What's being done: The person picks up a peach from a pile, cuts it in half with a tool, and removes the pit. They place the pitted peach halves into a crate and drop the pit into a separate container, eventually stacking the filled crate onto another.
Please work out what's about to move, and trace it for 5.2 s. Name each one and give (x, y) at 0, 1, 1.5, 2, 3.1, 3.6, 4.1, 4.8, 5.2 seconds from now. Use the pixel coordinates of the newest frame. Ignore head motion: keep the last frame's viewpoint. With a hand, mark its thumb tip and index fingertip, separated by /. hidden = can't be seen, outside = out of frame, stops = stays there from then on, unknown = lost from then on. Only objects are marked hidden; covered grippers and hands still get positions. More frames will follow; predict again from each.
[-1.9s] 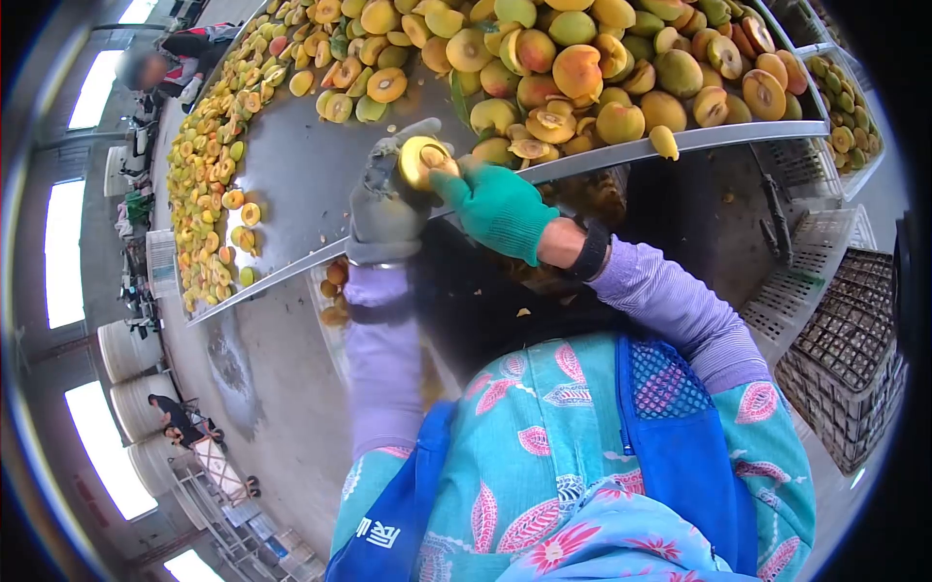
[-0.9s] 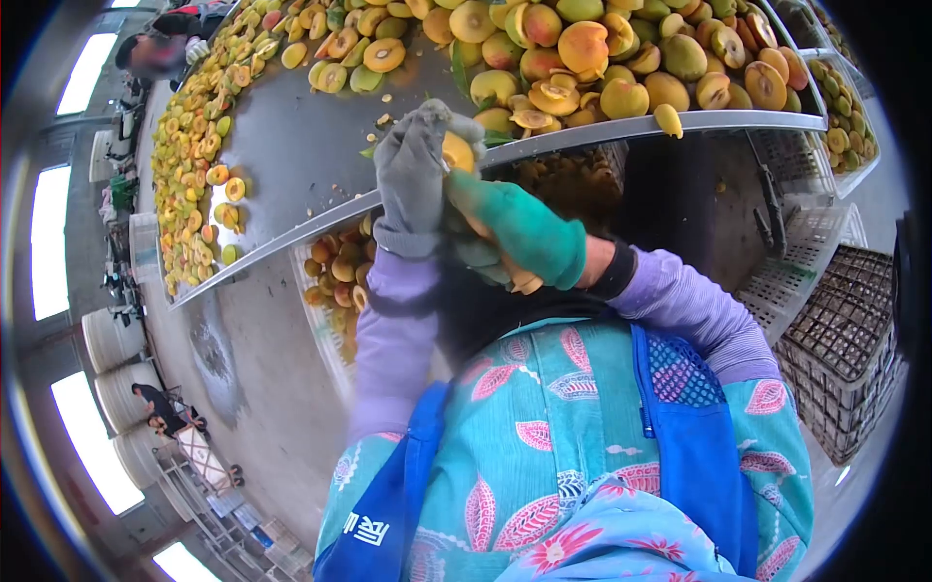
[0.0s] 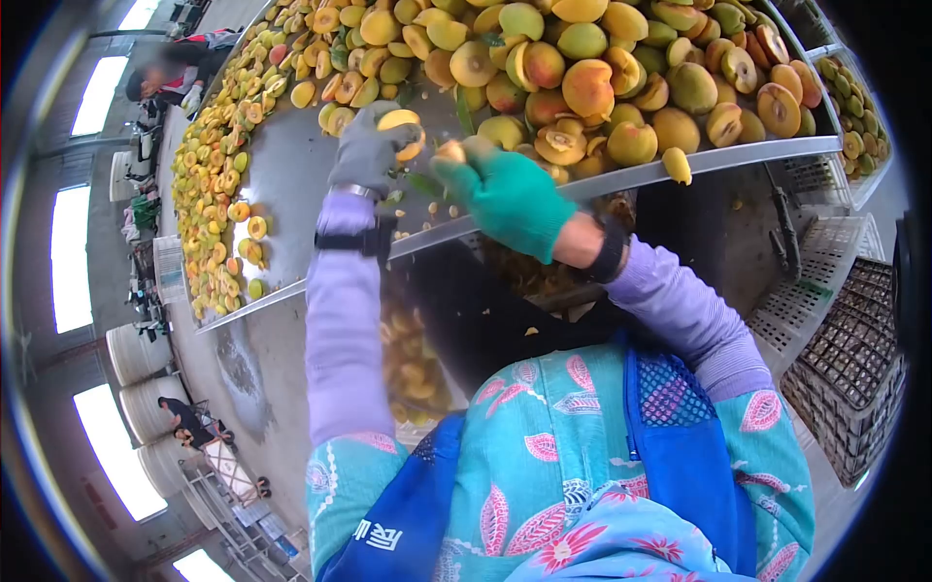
wooden-handled pitting knife: (453, 153) (488, 301) (466, 328) (540, 291) (467, 206) (478, 216) (504, 305) (566, 272) (469, 223)
yellow peach half: (402, 132) (453, 207) (421, 250) hidden hidden hidden hidden hidden hidden
yellow-green peach half: (499, 132) (499, 132) (499, 132) (499, 132) (453, 182) (465, 182) (477, 199) hidden hidden
yellow peach half: (497, 180) (497, 180) (497, 180) (497, 180) (497, 180) hidden hidden hidden (439, 223)
left hand: (413, 132)/(397, 115) (417, 182)/(449, 178) (380, 225)/(421, 219) (386, 252)/(375, 239) (402, 178)/(433, 151) (425, 172)/(453, 158) (443, 167)/(488, 179) (484, 175)/(472, 165) (405, 192)/(444, 164)
right hand: (444, 168)/(466, 176) (453, 233)/(457, 284) (423, 273)/(430, 317) (513, 230)/(512, 272) (456, 220)/(462, 220) (466, 221)/(467, 238) (462, 236)/(460, 280) (548, 212)/(539, 249) (462, 240)/(479, 238)

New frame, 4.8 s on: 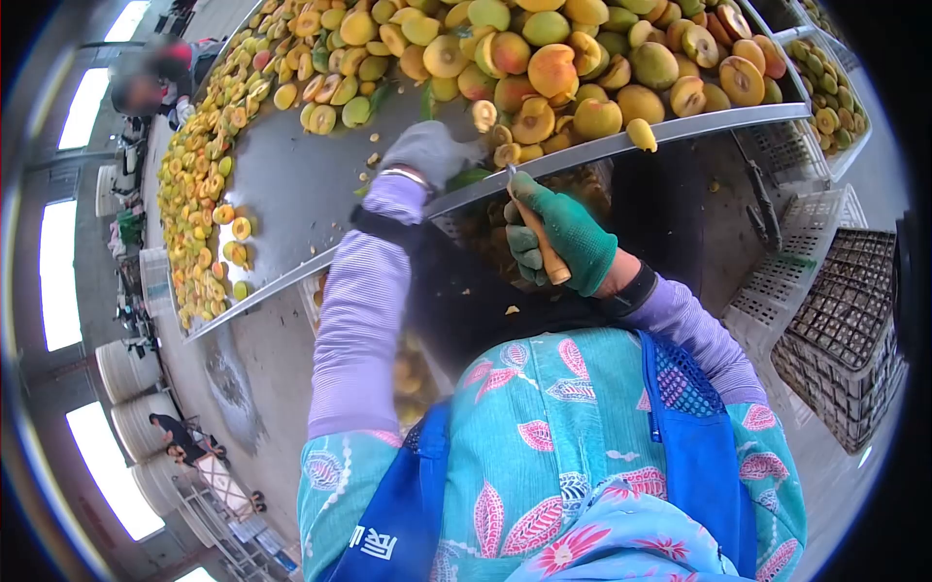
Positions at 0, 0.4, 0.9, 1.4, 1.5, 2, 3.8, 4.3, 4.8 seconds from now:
wooden-handled pitting knife: (537, 236) (442, 194) (441, 195) (444, 209) (447, 215) (468, 279) (399, 1) (386, 204) (420, 209)
yellow peach half: hidden (414, 185) (428, 196) (432, 196) (441, 196) (370, 232) hidden hidden hidden
large orange peach half: hidden hidden hidden hidden hidden hidden hidden (354, 209) (401, 198)
left hand: (458, 158)/(446, 150) (380, 166)/(417, 142) (388, 179)/(418, 156) (393, 172)/(427, 165) (406, 164)/(439, 165) (345, 209)/(367, 201) (331, 44)/(315, 36) (387, 207)/(339, 172) (358, 195)/(371, 171)
right hand: (517, 179)/(510, 215) (435, 208)/(452, 211) (434, 205)/(451, 205) (433, 222)/(445, 225) (432, 218)/(440, 233) (428, 232)/(446, 279) (389, 13)/(406, 4) (389, 233)/(424, 212) (415, 235)/(449, 221)

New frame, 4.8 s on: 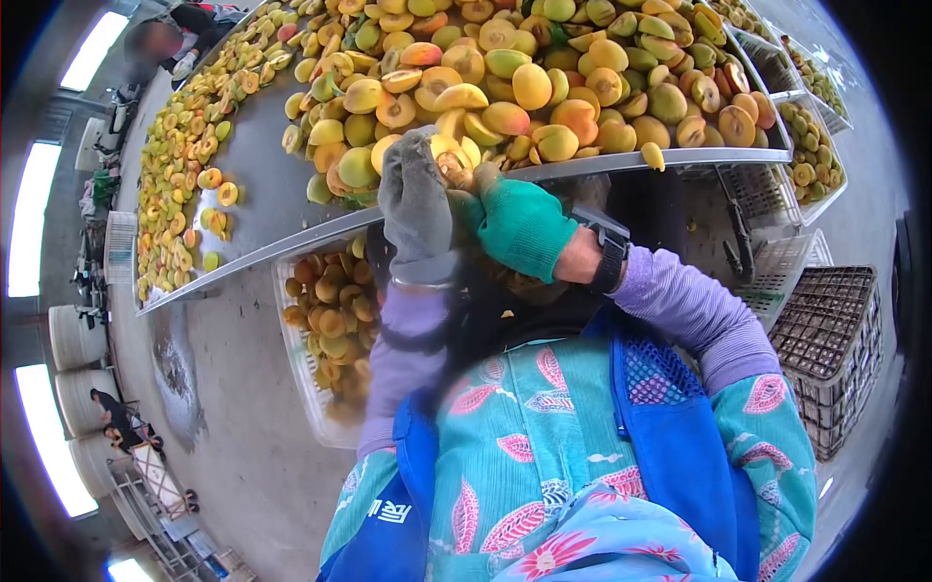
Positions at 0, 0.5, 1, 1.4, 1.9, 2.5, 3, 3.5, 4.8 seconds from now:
wooden-handled pitting knife: (463, 176) (469, 176) (489, 144) (468, 171) (473, 170) (538, 248) (492, 179) (529, 255) (515, 248)
large orange peach half: (450, 160) (460, 154) (455, 153) (433, 158) (446, 174) (477, 145) (474, 165) (506, 151) hidden
left hand: (411, 146)/(424, 130) (429, 137)/(438, 133) (441, 142)/(445, 121) (454, 156)/(435, 130) (405, 136)/(461, 135) (467, 144)/(467, 129) (467, 155)/(464, 136) (494, 124)/(500, 120) (342, 210)/(325, 197)
right hand: (456, 199)/(486, 195) (457, 186)/(472, 203) (475, 155)/(486, 173) (467, 192)/(490, 179) (472, 190)/(499, 182) (492, 165)/(487, 209) (481, 185)/(489, 207) (498, 164)/(488, 203) (486, 194)/(488, 225)

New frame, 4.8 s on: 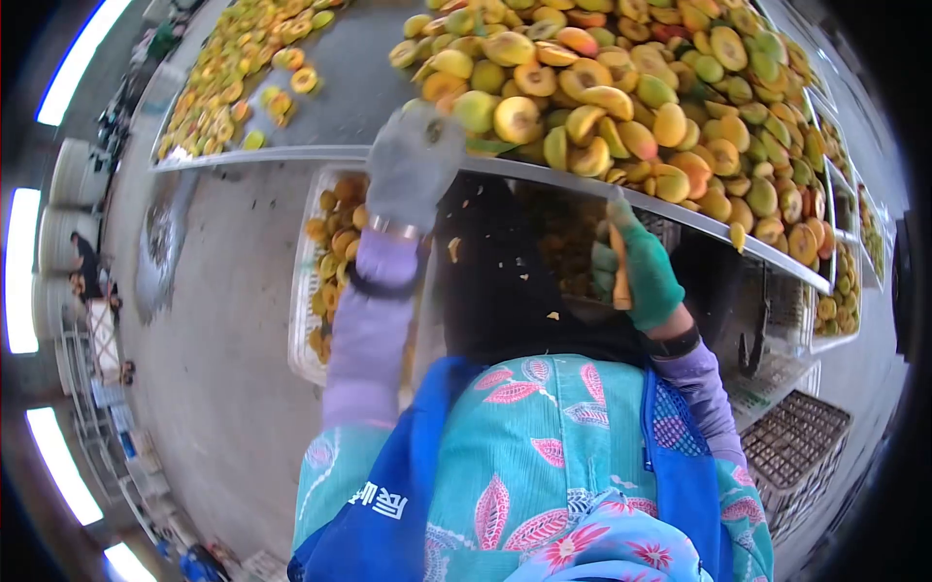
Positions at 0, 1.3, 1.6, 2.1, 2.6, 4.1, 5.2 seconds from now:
wooden-handled pitting knife: (620, 262) (598, 165) (601, 175) (599, 262) (626, 251) (598, 182) (622, 242)
yellow peach half: (517, 119) (593, 147) (600, 149) (596, 163) (621, 168) hidden hidden
yellow-green peach half: (475, 112) (475, 112) (475, 112) (475, 112) (475, 112) (588, 159) (602, 153)
left hand: (458, 144)/(443, 123) (597, 130)/(582, 115) (595, 113)/(588, 117) (604, 120)/(603, 137) (645, 129)/(640, 149) (595, 120)/(600, 128) (610, 118)/(612, 123)
right hand: (617, 201)/(604, 229) (591, 176)/(596, 184) (598, 177)/(590, 188) (601, 168)/(573, 190) (624, 171)/(605, 202) (595, 183)/(595, 189) (621, 159)/(604, 186)

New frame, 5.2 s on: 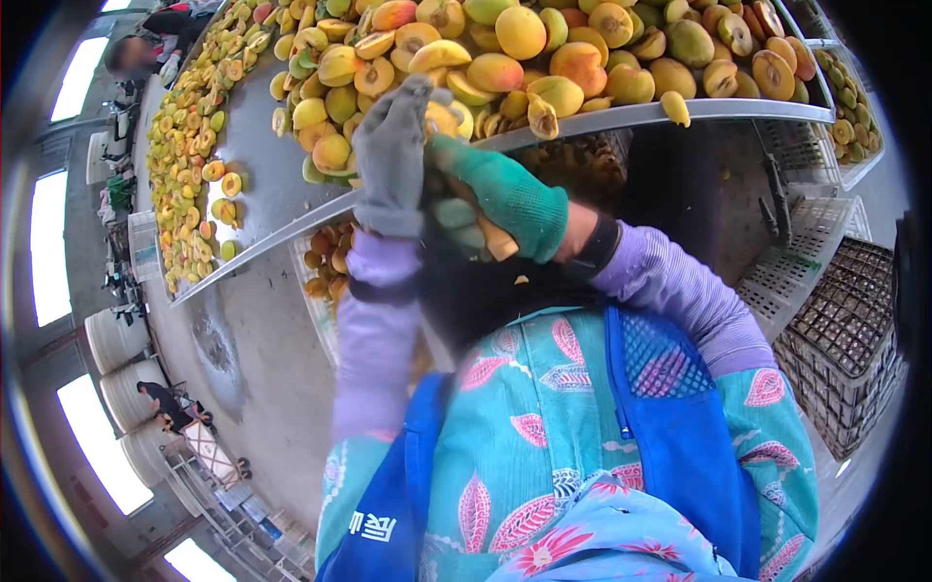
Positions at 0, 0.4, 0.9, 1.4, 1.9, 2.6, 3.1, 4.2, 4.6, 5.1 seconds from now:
wooden-handled pitting knife: (484, 221) (485, 217) (507, 211) (457, 79) (687, 74) (802, 59) (801, 71) hidden hidden hidden
yellow-green peach half: (449, 121) (374, 180) hidden hidden hidden hidden hidden hidden hidden hidden
whole yellow peach with leaf: (332, 153) (332, 153) (306, 146) (430, 58) (702, 19) (835, 96) (834, 98) hidden (878, 403) (873, 391)
left hand: (414, 94)/(429, 91) (347, 159)/(367, 150) (322, 149)/(315, 129) (381, 94)/(409, 75) outside (674, 58)/(668, 44) (773, 74)/(785, 55) (805, 79)/(813, 50) unknown
right hand: (430, 140)/(430, 178) (449, 154)/(451, 212) (469, 159)/(475, 199) (413, 108)/(423, 91) (688, 8)/(657, 19) (792, 66)/(799, 69) (793, 73)/(800, 83) unknown

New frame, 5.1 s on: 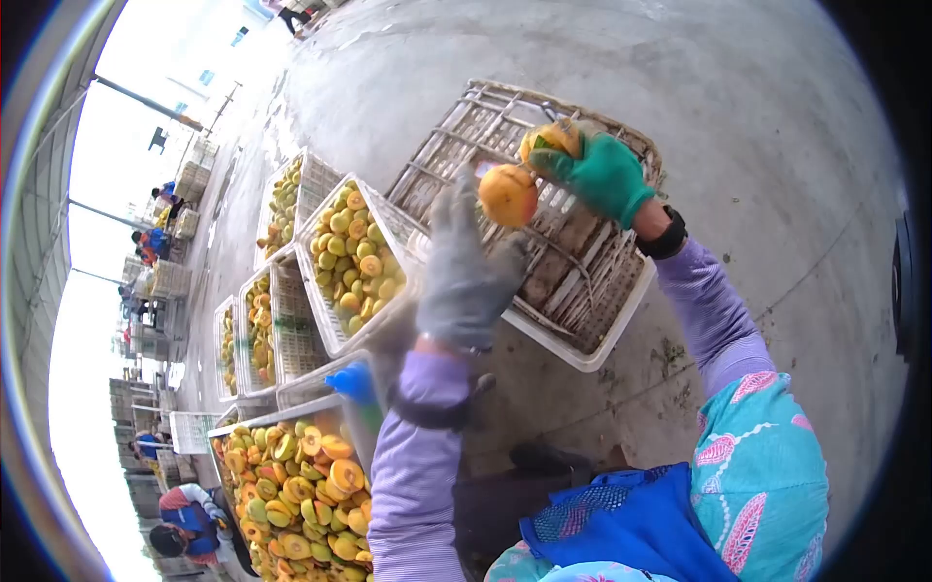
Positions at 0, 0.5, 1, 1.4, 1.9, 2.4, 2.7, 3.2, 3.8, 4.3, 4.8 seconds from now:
wooden-handled pitting knife: (569, 135) (618, 153) (480, 436) (399, 548) (485, 390) (478, 249) (479, 219) (488, 226) (444, 242) outside outside
whole red-orange peach: (507, 195) (548, 192) stops
left hand: (504, 240)/(464, 173) (424, 541)/(402, 516) outside outside outside outside outside outside outside outside outside
right hand: (541, 159)/(558, 143) (585, 168)/(602, 152) outside (404, 565)/(408, 554) (456, 388)/(466, 386) (486, 191)/(477, 212) (476, 161)/(470, 194) (488, 176)/(472, 197) (443, 191)/(422, 219) outside outside

